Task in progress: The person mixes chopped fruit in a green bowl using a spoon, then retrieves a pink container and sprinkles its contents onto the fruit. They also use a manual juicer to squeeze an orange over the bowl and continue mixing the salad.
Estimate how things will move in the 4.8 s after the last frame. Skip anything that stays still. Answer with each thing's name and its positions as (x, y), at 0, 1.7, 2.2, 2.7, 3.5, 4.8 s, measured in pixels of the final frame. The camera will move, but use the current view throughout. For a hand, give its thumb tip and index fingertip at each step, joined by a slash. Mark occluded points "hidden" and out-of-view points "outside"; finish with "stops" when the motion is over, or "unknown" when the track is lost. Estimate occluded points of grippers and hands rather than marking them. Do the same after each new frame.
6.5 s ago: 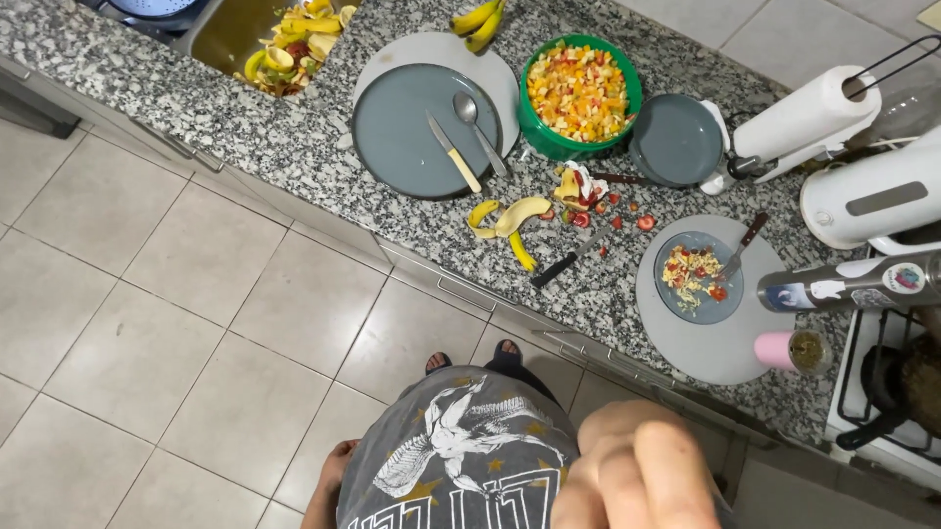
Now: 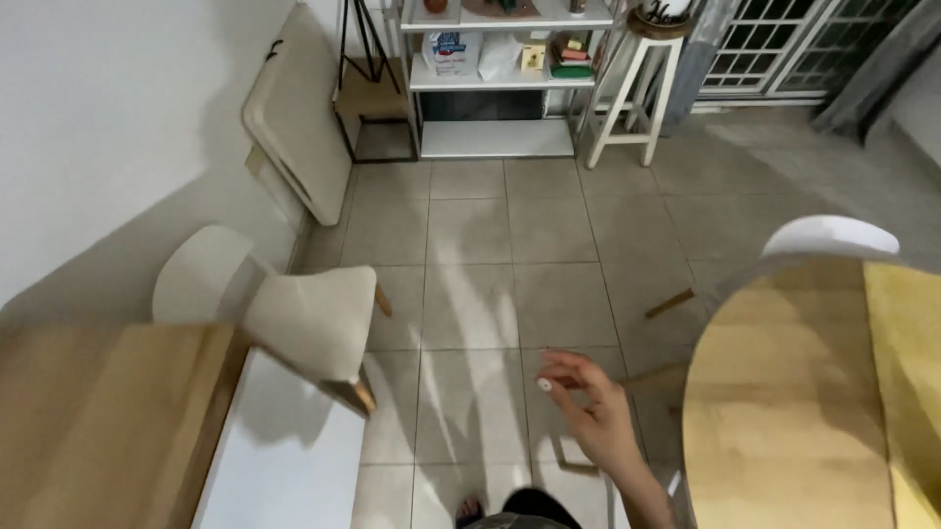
pink tin container with spout: hidden outside outside outside (597, 195) hidden
right hand: (546, 382)/(545, 359) outside outside unknown

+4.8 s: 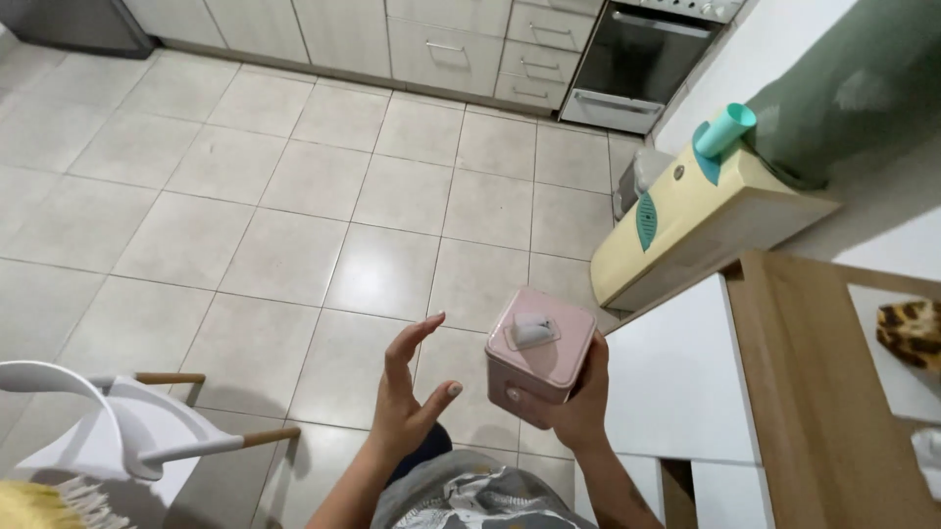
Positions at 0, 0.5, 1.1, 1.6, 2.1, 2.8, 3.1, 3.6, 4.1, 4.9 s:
pink tin container with spout: (540, 354) (507, 81) outside outside outside outside outside outside outside outside
left hand: (459, 385)/(429, 330) (502, 115)/(498, 84) outside outside outside outside outside stops
right hand: (515, 393)/(577, 328) (496, 82)/(545, 42) outside outside outside outside outside outside outside outside

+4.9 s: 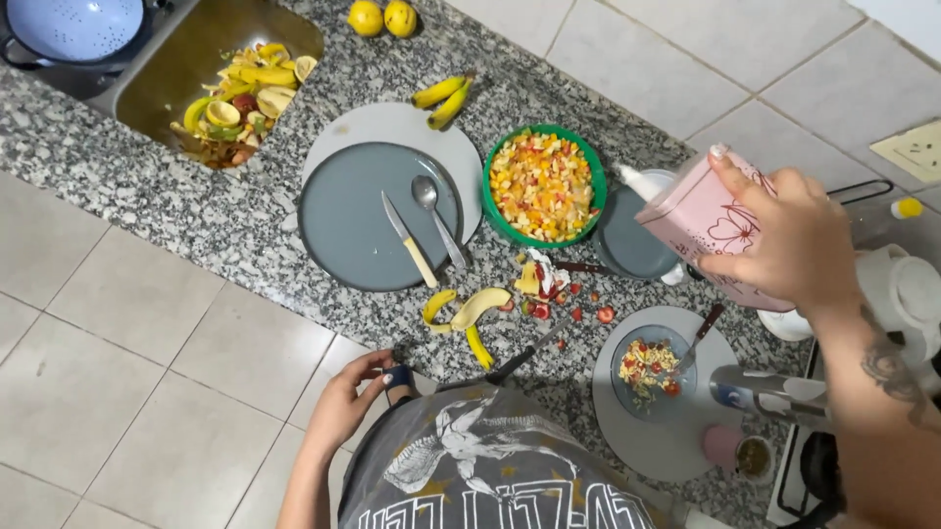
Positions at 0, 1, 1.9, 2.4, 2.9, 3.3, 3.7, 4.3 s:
pink tin container with spout: (715, 225) (672, 155) (734, 219) (732, 176) (698, 201) (665, 186) (673, 153) (733, 193)
left hand: (387, 380)/(391, 355) (372, 393)/(374, 369) (381, 390)/(385, 362) (377, 394)/(380, 368) (376, 398)/(380, 372) (372, 398)/(374, 376) (369, 398)/(371, 374) (378, 390)/(381, 366)
right hand: (701, 269)/(719, 158) (653, 193)/(669, 76) (713, 257)/(731, 145) (708, 211)/(741, 99) (683, 244)/(691, 126) (655, 234)/(654, 118) (652, 191)/(665, 76) (707, 223)/(734, 115)

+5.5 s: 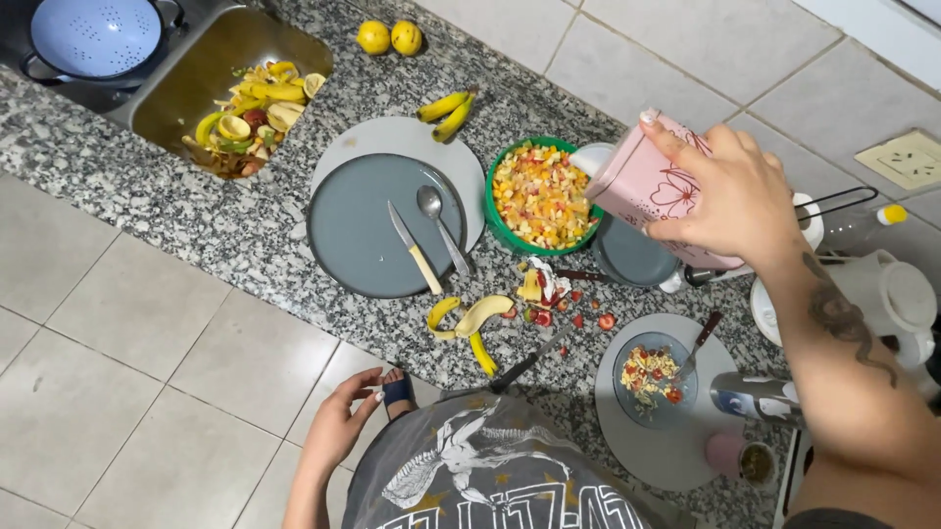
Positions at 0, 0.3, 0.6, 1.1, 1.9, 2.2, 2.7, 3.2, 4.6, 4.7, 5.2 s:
pink tin container with spout: (662, 188) (668, 163) (709, 165) (723, 217) (685, 153) (724, 174) (721, 219) (688, 188) (654, 305) (606, 332) (570, 347)
left hand: (379, 392)/(382, 369) (376, 395)/(380, 374) (379, 392)/(383, 369) (389, 382)/(393, 360) (376, 392)/(378, 368) (381, 387)/(384, 364) (388, 380)/(392, 357) (380, 387)/(382, 363) (428, 375)/(435, 340) (469, 377)/(467, 334) (559, 406)/(554, 342)
right hand: (650, 234)/(648, 123) (651, 205)/(661, 93) (684, 195)/(703, 89) (704, 262)/(711, 153) (662, 188)/(676, 81) (697, 199)/(717, 99) (706, 263)/(717, 151) (673, 222)/(677, 111) (633, 342)/(682, 294) (593, 365)/(640, 308) (545, 398)/(597, 332)

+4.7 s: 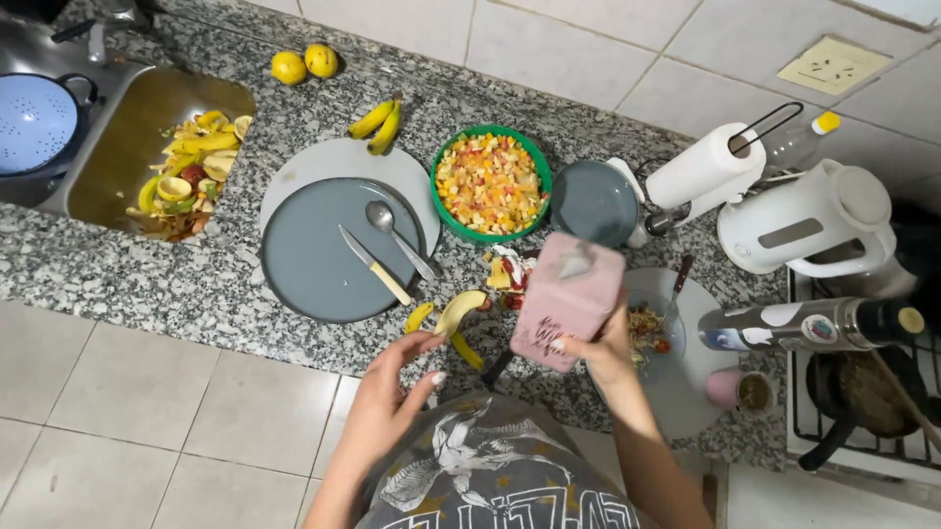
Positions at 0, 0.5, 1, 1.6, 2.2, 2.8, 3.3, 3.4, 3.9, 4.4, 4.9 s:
pink tin container with spout: (566, 301) (529, 326) (534, 349) (415, 30) (419, 69) (418, 83) stops
left hand: (440, 377)/(431, 336) (526, 386)/(511, 325) (511, 408)/(474, 286) (358, 408)/(317, 367) (341, 426)/(305, 395) (386, 402)/(364, 357) (417, 412)/(403, 370) (414, 415)/(401, 373) (412, 396)/(400, 361) (412, 384)/(398, 354) (408, 380)/(395, 353)
right hand: (563, 335)/(600, 269) (524, 379)/(564, 302) (539, 408)/(544, 338) (429, 87)/outside (421, 100)/(458, 40) (533, 268)/(526, 272) (502, 320)/(499, 297) (508, 311)/(507, 293) (534, 190)/(532, 186) (489, 188)/(491, 184) (487, 185)/(491, 186)

